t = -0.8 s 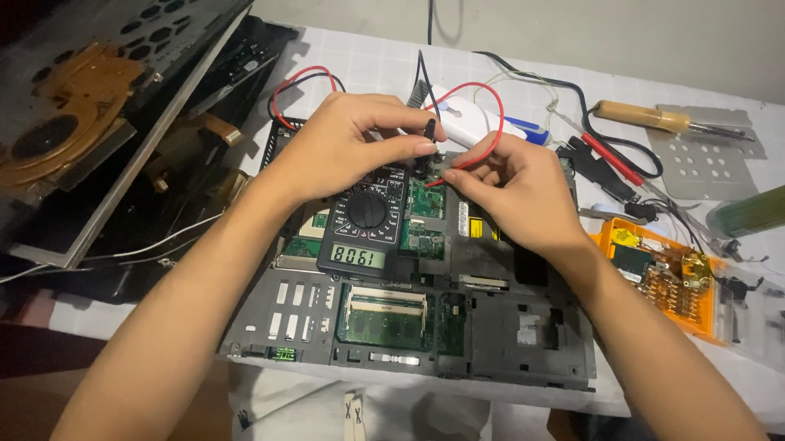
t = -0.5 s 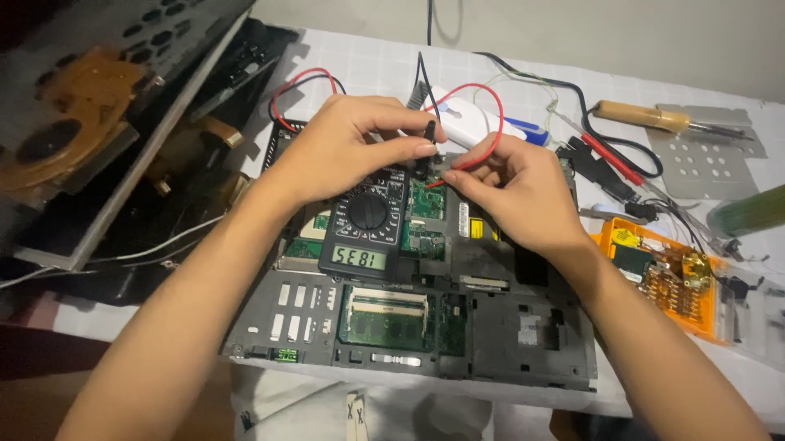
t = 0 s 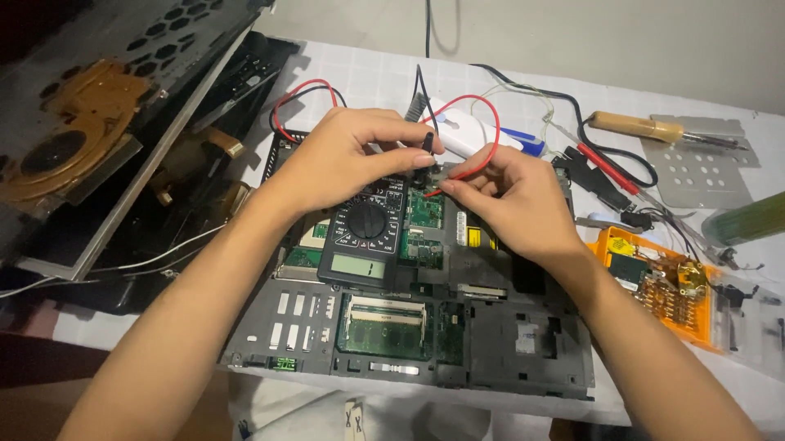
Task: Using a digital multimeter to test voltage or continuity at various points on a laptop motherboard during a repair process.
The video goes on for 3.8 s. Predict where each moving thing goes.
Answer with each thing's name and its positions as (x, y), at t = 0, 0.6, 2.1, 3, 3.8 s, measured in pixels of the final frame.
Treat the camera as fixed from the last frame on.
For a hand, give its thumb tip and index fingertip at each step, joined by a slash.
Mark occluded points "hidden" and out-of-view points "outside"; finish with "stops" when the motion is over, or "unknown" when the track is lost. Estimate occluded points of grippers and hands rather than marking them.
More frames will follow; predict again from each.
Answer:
red multimeter probe: (454, 183) (453, 183) (456, 183) (480, 160) (478, 181)
right hand: (448, 191)/(450, 177) (448, 191)/(450, 177) (448, 191)/(450, 177) (473, 174)/(477, 162) (479, 189)/(474, 175)

